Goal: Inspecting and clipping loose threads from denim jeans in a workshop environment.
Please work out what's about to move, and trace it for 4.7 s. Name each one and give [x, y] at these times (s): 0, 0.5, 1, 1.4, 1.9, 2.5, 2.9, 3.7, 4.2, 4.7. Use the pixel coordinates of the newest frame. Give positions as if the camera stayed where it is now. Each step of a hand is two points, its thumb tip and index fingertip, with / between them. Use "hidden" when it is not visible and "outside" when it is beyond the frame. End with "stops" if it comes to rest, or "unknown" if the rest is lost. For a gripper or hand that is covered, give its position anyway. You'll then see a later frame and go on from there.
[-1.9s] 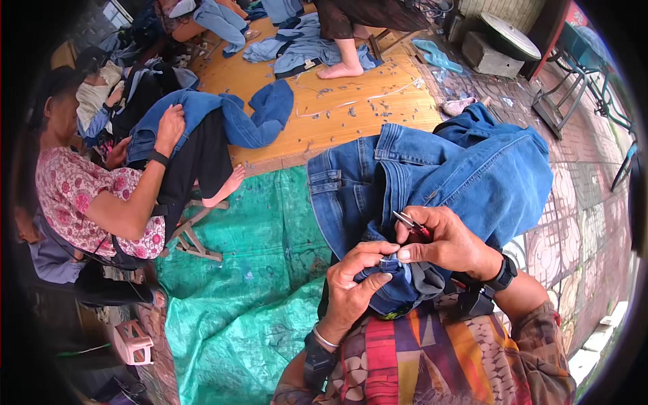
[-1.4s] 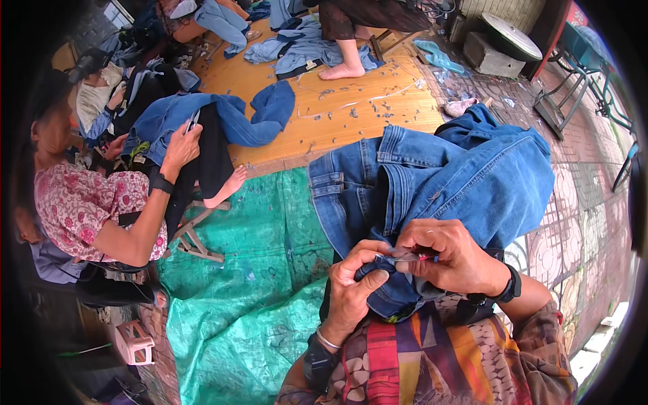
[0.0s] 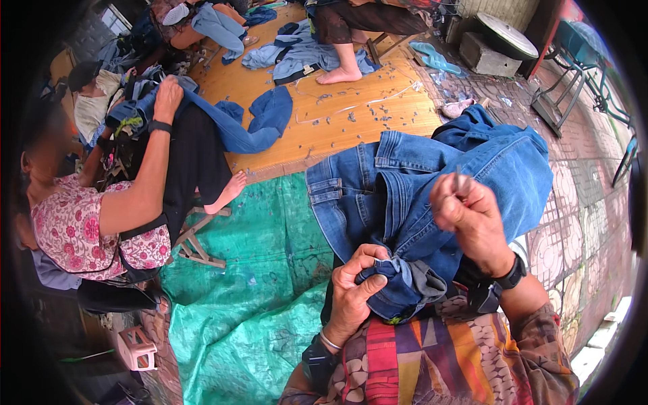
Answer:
small red-handled thread snips: [458, 186] [534, 204] [412, 269] [409, 270] [412, 271] [410, 273] [409, 273] [405, 272] [407, 274] [410, 274]
left hand: [388, 278]/[385, 270] [396, 281]/[391, 270] [399, 287]/[392, 275] [399, 287]/[392, 275] [402, 288]/[396, 275] [405, 286]/[395, 274] unknown
right hand: [445, 198]/[444, 208] [526, 209]/[525, 194] [418, 285]/[413, 266] stops

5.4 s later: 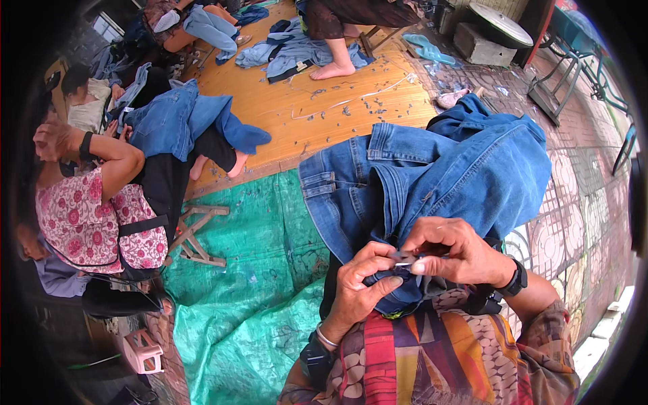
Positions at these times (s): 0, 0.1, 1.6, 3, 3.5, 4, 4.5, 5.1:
blue denim jeans: [428, 189] [426, 185] [456, 169] [450, 184] [444, 185] [441, 182] [440, 184] [439, 190]
small red-handled thread snips: [413, 257] [430, 229] hidden hidden hidden hidden hidden hidden
large metal scissors: hidden hidden [465, 251] [477, 258] [451, 255] [442, 252] [444, 253] [534, 239]
left hand: [404, 281]/[398, 268] [400, 281]/[394, 268] [367, 261]/[359, 243] [385, 261]/[383, 247] [402, 268]/[387, 253] [404, 264]/[390, 253] [406, 267]/[403, 248] [371, 255]/[379, 236]
right hand: [414, 270]/[414, 257] [431, 245]/[428, 230] [468, 256]/[469, 256] [474, 300]/[477, 245] [444, 296]/[459, 235] [438, 289]/[454, 233] [440, 288]/[459, 246] [527, 238]/[519, 248]

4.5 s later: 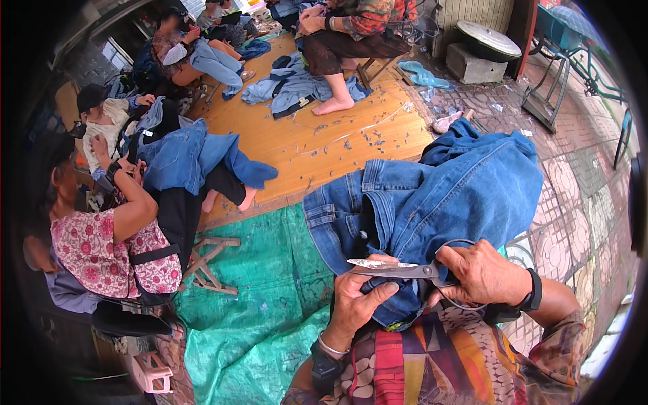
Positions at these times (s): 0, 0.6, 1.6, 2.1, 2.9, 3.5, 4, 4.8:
blue denim jeans: [425, 210] [425, 216] [442, 210] [436, 208] [417, 203] [429, 209] [409, 213] [407, 207]
small red-handled thread snips: hidden hidden hidden hidden [468, 301] [535, 241] [412, 260] [413, 233]
large metal scissors: [427, 271] [530, 249] [507, 260] [495, 265] [495, 265] hidden hidden hidden
left hand: [398, 286]/[395, 270] [365, 277]/[372, 260] [344, 249]/[353, 235] [299, 237]/[318, 230] [277, 241]/[296, 231] [339, 233]/[349, 226] [368, 284]/[333, 261] [368, 283]/[360, 282]
right hand: [433, 304]/[449, 265] [527, 249]/[520, 260] [477, 293]/[483, 285] [474, 297]/[474, 296] [461, 306]/[471, 305] [530, 236]/[525, 232] [394, 270]/[388, 253] [395, 245]/[399, 251]

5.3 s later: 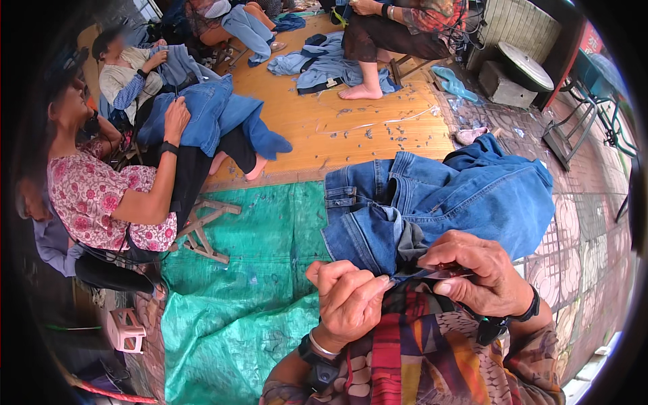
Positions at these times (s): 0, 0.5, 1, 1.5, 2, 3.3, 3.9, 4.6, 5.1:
small red-handled thread snips: [446, 272] [435, 270] [428, 269] [424, 283] [438, 276] [427, 280] [420, 276] stops
left hand: [384, 282]/[386, 279] [380, 288]/[379, 290] [385, 310]/[374, 301] [351, 279]/[353, 259] [339, 304]/[356, 264] [389, 281]/[390, 261] [396, 280]/[391, 271] [397, 284]/[390, 275] [395, 284]/[396, 276]
right hand: [436, 290]/[432, 267] [459, 253]/[462, 253] [410, 286]/[418, 271] [408, 302]/[417, 287] [417, 296]/[421, 283] [420, 288]/[422, 277] [422, 287]/[427, 267] [424, 285]/[428, 271] [427, 287]/[430, 271]

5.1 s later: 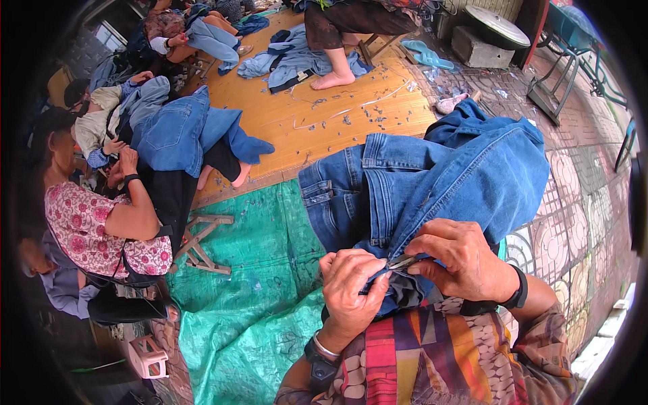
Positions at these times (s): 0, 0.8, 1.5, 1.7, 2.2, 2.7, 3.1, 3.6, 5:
small red-handled thread snips: [409, 261] [405, 260] [407, 260] [408, 261] [412, 258] [407, 255] [404, 260] [404, 257] [413, 243]
right hand: [419, 270]/[417, 253] [416, 270]/[413, 251] [415, 270]/[411, 253] [416, 271]/[413, 255] [416, 270]/[416, 250] [412, 263]/[413, 251] [411, 273]/[412, 252] [409, 270]/[411, 250] [413, 255]/[416, 237]

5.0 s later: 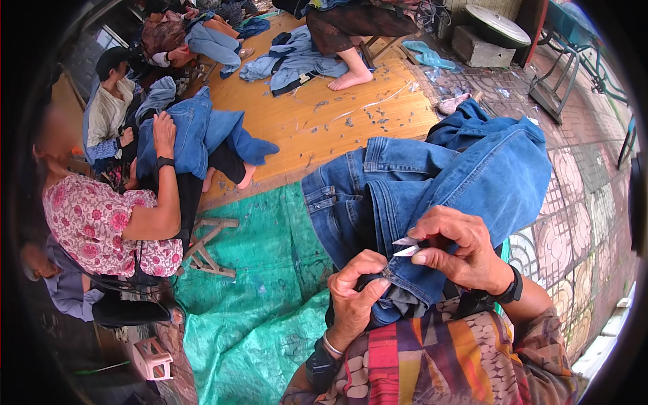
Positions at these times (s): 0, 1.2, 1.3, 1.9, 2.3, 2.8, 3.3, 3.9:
blue denim jeans: [428, 192] [445, 189] [444, 186] [442, 188] [437, 189] [428, 189] stops
small red-handled thread snips: [415, 246] [388, 283] [389, 277] [396, 282] [454, 272] [430, 242] [408, 255] [401, 259]
left hand: [390, 280]/[383, 271] [375, 270]/[376, 255] [374, 269]/[374, 255] [377, 263]/[379, 259] [379, 264]/[378, 256] [385, 272]/[379, 261] stops
right hand: [416, 258]/[418, 240] [392, 281]/[376, 271] [393, 276]/[380, 271] [401, 278]/[396, 267] [438, 282]/[448, 265] [424, 263]/[426, 235] [411, 270]/[411, 245] [409, 272]/[404, 248]

